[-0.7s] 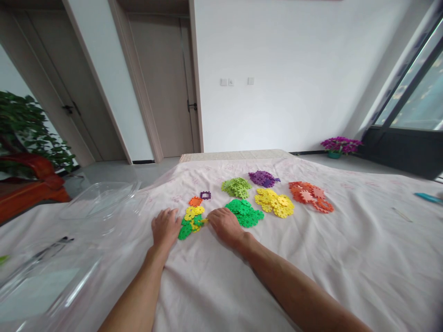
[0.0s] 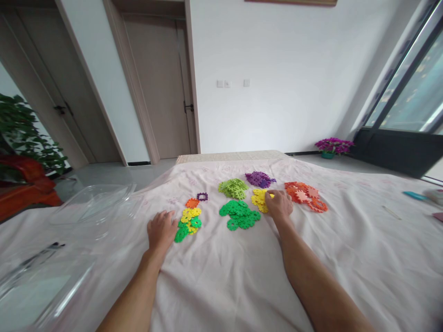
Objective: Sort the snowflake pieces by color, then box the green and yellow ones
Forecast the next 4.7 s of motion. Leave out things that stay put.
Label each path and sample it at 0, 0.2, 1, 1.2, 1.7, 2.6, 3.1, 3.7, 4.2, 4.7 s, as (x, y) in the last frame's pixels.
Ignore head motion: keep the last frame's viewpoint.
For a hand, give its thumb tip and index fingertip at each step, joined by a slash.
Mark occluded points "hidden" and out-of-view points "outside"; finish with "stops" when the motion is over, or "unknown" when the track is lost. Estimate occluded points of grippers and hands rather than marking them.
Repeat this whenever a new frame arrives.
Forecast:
green snowflake piece: (196, 222) (196, 222) (198, 225) (211, 217) (239, 201) hidden hidden hidden hidden hidden
yellow snowflake piece: (197, 212) (197, 212) (197, 212) (197, 212) (197, 212) (201, 214) (209, 215) (263, 194) hidden hidden
left hand: (174, 219)/(174, 213) (174, 219)/(174, 212) (182, 220)/(186, 212) (182, 220)/(186, 212) (182, 221)/(186, 213) (183, 221)/(191, 214) stops
right hand: (268, 194)/(268, 193) (267, 193)/(264, 187) (199, 233)/(196, 224) (202, 224)/(201, 224) (239, 199)/(234, 198) (206, 222)/(200, 212) (213, 213)/(209, 212) (266, 191)/(263, 188) (231, 202)/(224, 198) (207, 228)/(201, 219)

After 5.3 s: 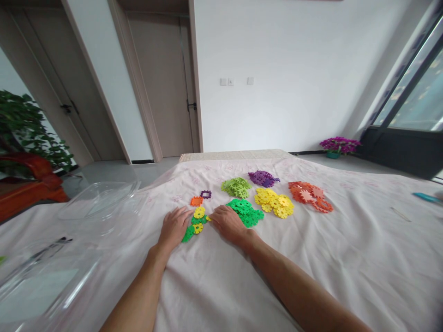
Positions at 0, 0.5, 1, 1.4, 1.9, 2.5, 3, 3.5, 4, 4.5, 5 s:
yellow snowflake piece: (209, 218) (225, 205) (280, 195) hidden hidden hidden hidden hidden hidden hidden hidden
yellow snowflake piece: (197, 228) (197, 228) (197, 228) (197, 228) (197, 228) (201, 232) (226, 205) (276, 195) hidden hidden hidden
right hand: (211, 222)/(211, 223) (228, 204)/(224, 202) (278, 192)/(277, 188) (248, 195)/(241, 193) (202, 239)/(198, 229) (201, 238)/(201, 233) (228, 202)/(226, 203) (278, 190)/(276, 188) (227, 205)/(224, 205) (204, 236)/(203, 230) (202, 236)/(203, 225)

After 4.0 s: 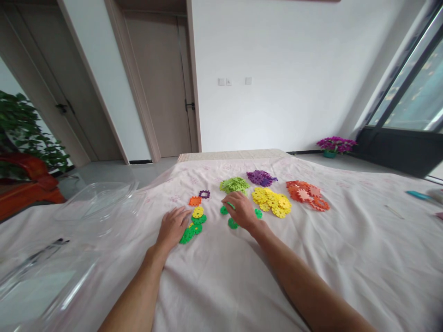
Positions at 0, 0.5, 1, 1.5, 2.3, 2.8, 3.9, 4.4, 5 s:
green snowflake piece: (197, 228) (197, 228) (205, 228) (208, 230) hidden hidden hidden hidden hidden
green snowflake piece: hidden hidden (196, 230) (196, 230) (196, 230) (196, 230) (199, 235) (216, 214) hidden
right hand: (226, 204)/(222, 204) (203, 235)/(201, 229) (201, 236)/(201, 225) (202, 241)/(203, 229) (219, 213)/(214, 209) (201, 241)/(201, 232) (197, 246)/(198, 233) (215, 212)/(214, 211) (225, 205)/(221, 204)

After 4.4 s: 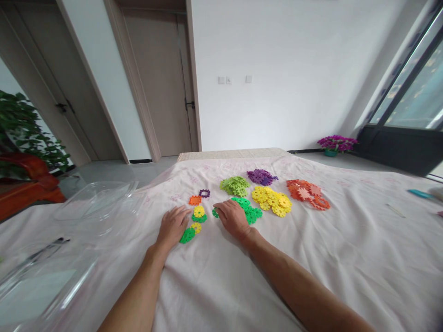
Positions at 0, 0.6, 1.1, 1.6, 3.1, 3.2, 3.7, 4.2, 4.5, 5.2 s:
green snowflake piece: (202, 219) (202, 219) (202, 219) (200, 219) (203, 222) (204, 224) (222, 205) hidden hidden hidden
left hand: (186, 218)/(191, 211) (185, 218)/(191, 211) (185, 218)/(191, 211) (185, 218)/(191, 210) (185, 218)/(192, 210) (185, 218)/(192, 211) (185, 218)/(191, 210) (185, 220)/(198, 213) (187, 220)/(199, 212) (201, 207)/(199, 196)
right hand: (215, 211)/(214, 210) (225, 204)/(221, 204) (209, 225)/(206, 222) (205, 228)/(205, 221) (201, 232)/(202, 223) (201, 231)/(204, 225) (224, 202)/(227, 208) (220, 210)/(216, 206) (213, 220)/(209, 214) (213, 219)/(209, 216)

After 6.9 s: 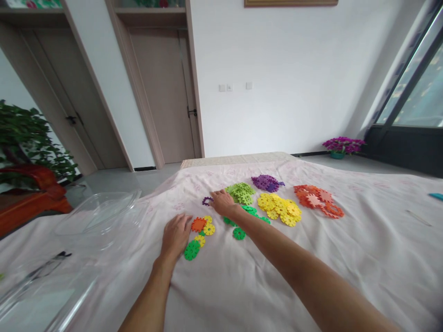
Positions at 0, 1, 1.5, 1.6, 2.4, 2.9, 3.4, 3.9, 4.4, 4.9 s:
purple square frame piece: (208, 201) (268, 174) hidden hidden hidden hidden hidden hidden hidden hidden
yellow snowflake piece: (209, 229) (209, 229) (209, 229) (209, 229) (209, 229) (209, 229) (209, 229) (208, 228) (208, 228) (258, 203)
left hand: (190, 221)/(192, 217) (189, 223)/(192, 218) (190, 222)/(192, 218) (189, 223)/(192, 218) (179, 247)/(182, 232) (182, 249)/(183, 235) unknown
right hand: (211, 203)/(211, 198) (269, 176)/(276, 171) (254, 204)/(248, 197) (245, 223)/(236, 217) (258, 243)/(249, 241) (257, 246)/(249, 248) (249, 249)/(247, 254) (208, 236)/(214, 230) (212, 232)/(212, 233) (254, 199)/(254, 200)

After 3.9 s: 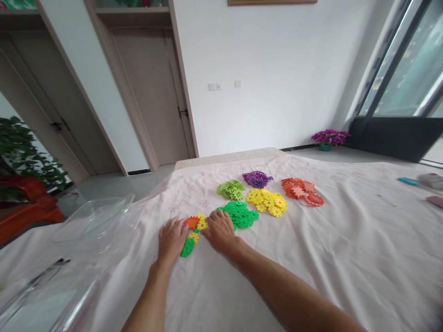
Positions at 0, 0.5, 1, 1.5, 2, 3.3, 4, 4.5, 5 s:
orange gear-shaped piece: (192, 222) (192, 222) (192, 222) (192, 222) (193, 221) (189, 218) (188, 219) (203, 218) (236, 190)
yellow snowflake piece: (202, 224) (202, 224) (247, 197) (261, 194) hidden hidden hidden hidden hidden
yellow snowflake piece: (201, 218) (201, 218) (201, 218) (201, 218) (201, 218) (212, 211) (259, 190) hidden hidden
left hand: (186, 225)/(186, 219) (186, 225)/(187, 218) (185, 225)/(187, 218) (185, 225)/(187, 217) (186, 225)/(190, 218) (185, 226)/(185, 218) (186, 226)/(187, 222) (197, 227)/(197, 219) (200, 231)/(201, 217)
right hand: (201, 230)/(207, 225) (205, 227)/(205, 227) (243, 194)/(243, 195) (260, 194)/(257, 190) (210, 221)/(204, 218) (215, 209)/(213, 210) (259, 191)/(256, 185) (210, 213)/(207, 211) (243, 190)/(241, 189)

